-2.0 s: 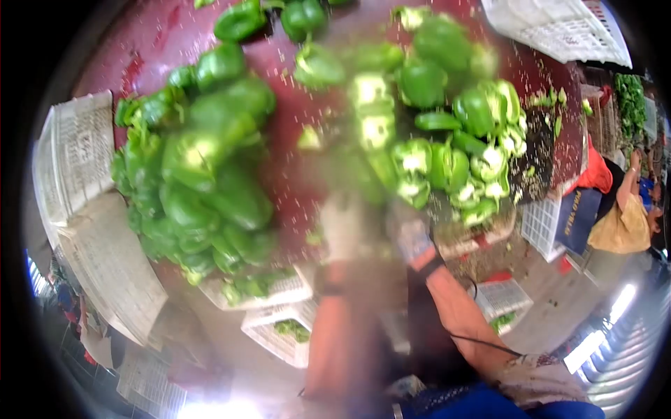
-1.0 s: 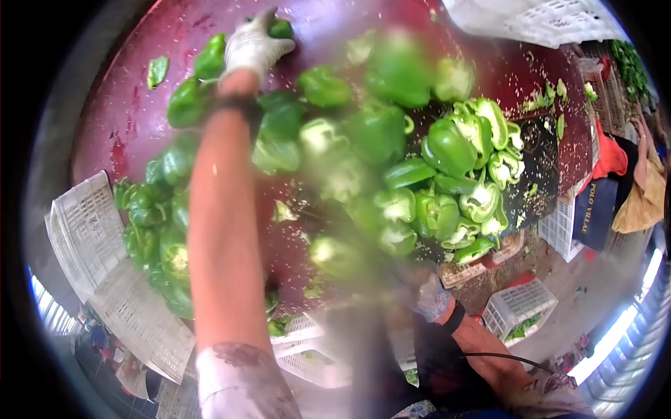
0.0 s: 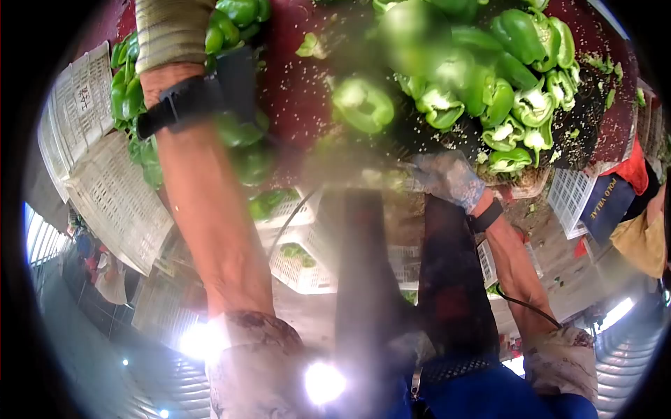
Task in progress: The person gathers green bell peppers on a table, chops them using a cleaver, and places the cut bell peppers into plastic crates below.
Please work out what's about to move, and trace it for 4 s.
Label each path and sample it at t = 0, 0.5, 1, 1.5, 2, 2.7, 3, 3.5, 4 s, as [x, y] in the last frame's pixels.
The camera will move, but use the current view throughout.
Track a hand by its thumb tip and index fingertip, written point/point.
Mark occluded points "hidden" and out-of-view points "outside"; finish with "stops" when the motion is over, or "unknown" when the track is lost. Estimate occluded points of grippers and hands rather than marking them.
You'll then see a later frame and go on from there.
dark metal cleaver: [383, 170] [386, 145] [391, 114] [364, 74] [363, 72] [362, 68] [402, 80] [385, 118] [365, 102]
green bell pepper: outside [321, 41] [330, 80] [325, 76] [332, 55] [276, 42] stops
green bell pepper: [169, 81] [169, 81] [169, 81] [169, 81] [169, 81] [190, 79] [346, 97] [371, 95] [296, 25]
large green bell pepper: [223, 113] [223, 113] [223, 113] [223, 113] [223, 113] [223, 113] [223, 113] [223, 113] [211, 102]

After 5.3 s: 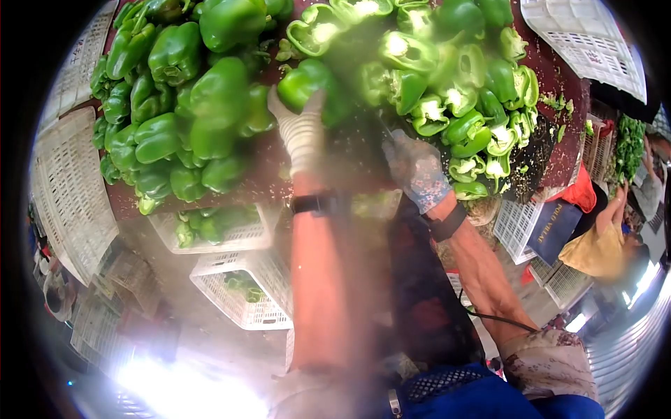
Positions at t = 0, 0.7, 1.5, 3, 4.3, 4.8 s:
dark metal cleaver: [367, 105] [374, 125] [356, 121] [358, 154] [273, 120] [275, 189]
large green bell pepper: [312, 90] [359, 126] [385, 111] stops
green bell pepper: [220, 89] [220, 89] [229, 82] [338, 147] [362, 148] [362, 148]
left hand: [322, 92]/[279, 88] [364, 136]/[328, 120] [264, 89]/[213, 73] [340, 163]/[328, 154] [159, 161]/[164, 151] unknown
right hand: [389, 145]/[395, 144] [398, 169]/[399, 161] [382, 162]/[387, 158] [373, 183]/[374, 182] [284, 148]/[286, 141] unknown

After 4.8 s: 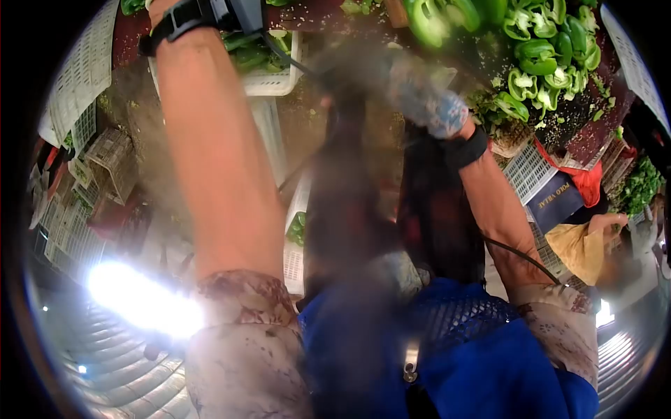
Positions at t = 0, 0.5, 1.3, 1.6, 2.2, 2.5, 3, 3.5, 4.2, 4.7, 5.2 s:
dark metal cleaver: outside [379, 63] outside outside outside outside outside outside [255, 2] [278, 17] outside
green bell pepper: hidden hidden outside outside outside outside outside outside [241, 1] [260, 4] outside

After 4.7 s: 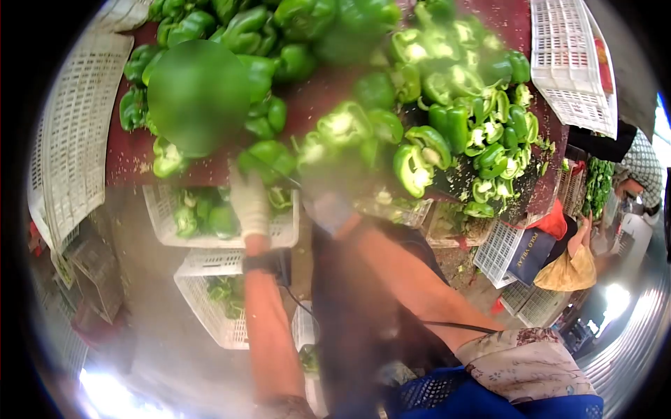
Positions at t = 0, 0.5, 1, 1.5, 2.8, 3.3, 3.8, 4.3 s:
dark metal cleaver: [288, 180] [371, 99] [325, 125] [328, 120] [324, 144] [329, 127] [289, 172] [254, 220]
green bell pepper: [266, 161] [349, 103] [357, 130] [357, 130] hidden hidden hidden hidden
green bell pepper: [266, 115] [266, 115] [311, 118] [305, 115] hidden hidden hidden hidden
green bell pepper: [255, 76] [255, 76] [255, 76] [255, 76] [295, 137] [286, 150] [248, 177] [231, 194]
left hand: [249, 163]/[237, 158] [254, 141]/[245, 146] [297, 123]/[288, 114] [241, 95]/[225, 105] [284, 143]/[275, 142] [279, 167]/[275, 168] [249, 193]/[230, 194] [219, 225]/[230, 222]
right hand: [306, 188]/[307, 188] [382, 144]/[388, 141] [357, 176]/[360, 167] [341, 164]/[344, 151] [347, 176]/[352, 173] [352, 167]/[359, 157] [319, 212]/[322, 208] [278, 241]/[280, 239]

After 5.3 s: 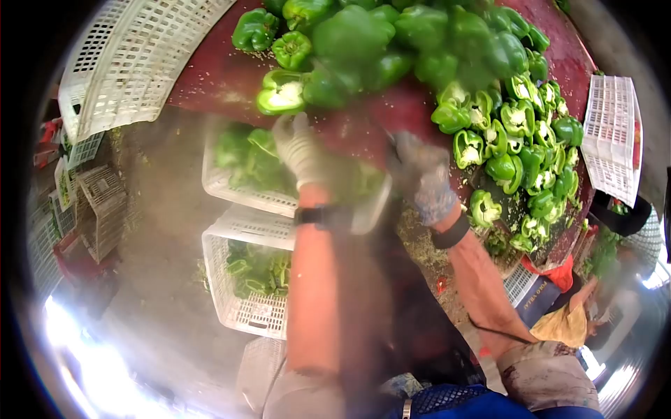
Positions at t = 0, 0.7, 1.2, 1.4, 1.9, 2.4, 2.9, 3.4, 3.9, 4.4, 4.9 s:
dark metal cleaver: [375, 120] [334, 158] [302, 55] [305, 45] [290, 36] [292, 66] [259, 153] [377, 35] [369, 136] [391, 146] [372, 134]
broken green bell pepper: [283, 92] [269, 142] [300, 172] [300, 172] [300, 172] [300, 172] hidden hidden hidden hidden hidden
green bell pepper: [255, 30] [255, 30] [255, 30] [259, 26] [261, 83] [266, 93] [233, 155] hidden hidden hidden hidden
green bell pepper: [291, 49] [291, 49] [291, 49] [291, 49] [291, 49] [291, 49] [291, 49] [291, 56] [340, 105] hidden hidden
green bell pepper: hidden hidden hidden hidden hidden hidden hidden [301, 3] [301, 3] [337, 100] [357, 116]
left hand: [301, 112]/[288, 113] [269, 151]/[240, 150] [236, 54]/[215, 48] [263, 21]/[249, 13] [258, 77]/[238, 72] [247, 95]/[238, 92] [224, 163]/[218, 155] [274, 76]/[271, 68] [336, 115]/[323, 105] [323, 96]/[311, 82] [348, 125]/[331, 114]
right hand: [394, 146]/[395, 142] [361, 182]/[358, 170] [316, 83]/[315, 85] [335, 83]/[337, 86] [316, 76]/[320, 79] [308, 88]/[313, 92] [280, 172]/[281, 169] [385, 85]/[391, 86] [390, 172]/[394, 171] [401, 186]/[402, 180] [385, 165]/[387, 161]

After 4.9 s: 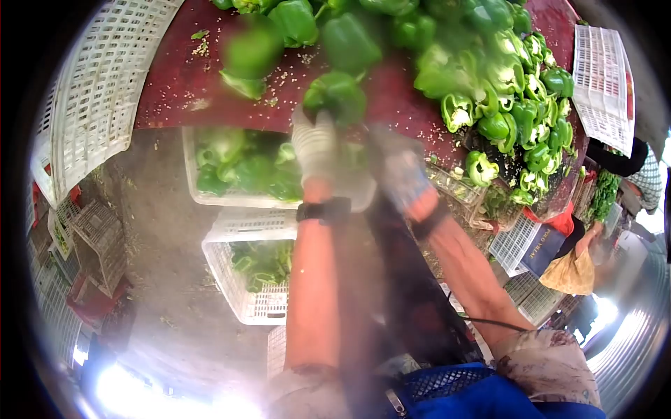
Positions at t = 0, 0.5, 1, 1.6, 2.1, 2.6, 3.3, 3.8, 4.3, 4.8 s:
dark metal cleaver: [354, 115] [318, 162] [388, 43] [376, 72] [295, 183] [307, 23] [321, 88] [244, 149] [310, 19] [330, 34]
green bell pepper: [334, 100] [291, 152] hidden hidden hidden hidden hidden hidden hidden hidden
green bell pepper: [351, 44] [351, 44] [347, 42] [356, 47] [283, 159] hidden hidden hidden hidden hidden
green bell pepper: hidden [251, 50] [251, 50] [251, 50] [251, 50] [250, 47] [294, 87] [235, 178] hidden hidden
green bell pepper: hidden hidden hidden hidden [291, 20] [291, 20] [291, 20] [291, 20] outside [298, 28]
left hand: [327, 109]/[306, 99] [288, 158]/[264, 149] [328, 44]/[318, 47] [343, 55]/[333, 46] [255, 178]/[244, 182] [250, 37]/[221, 37] [281, 117]/[258, 102] [204, 161]/[185, 159] outside [271, 24]/[264, 23]
right hand: [374, 145]/[374, 142] [342, 177]/[342, 173] [390, 80]/[400, 84] [390, 91]/[390, 92] [339, 187]/[333, 180] [317, 59]/[322, 57] [332, 120]/[337, 120] [265, 164]/[266, 161] [336, 60]/[336, 55] [343, 66]/[344, 55]

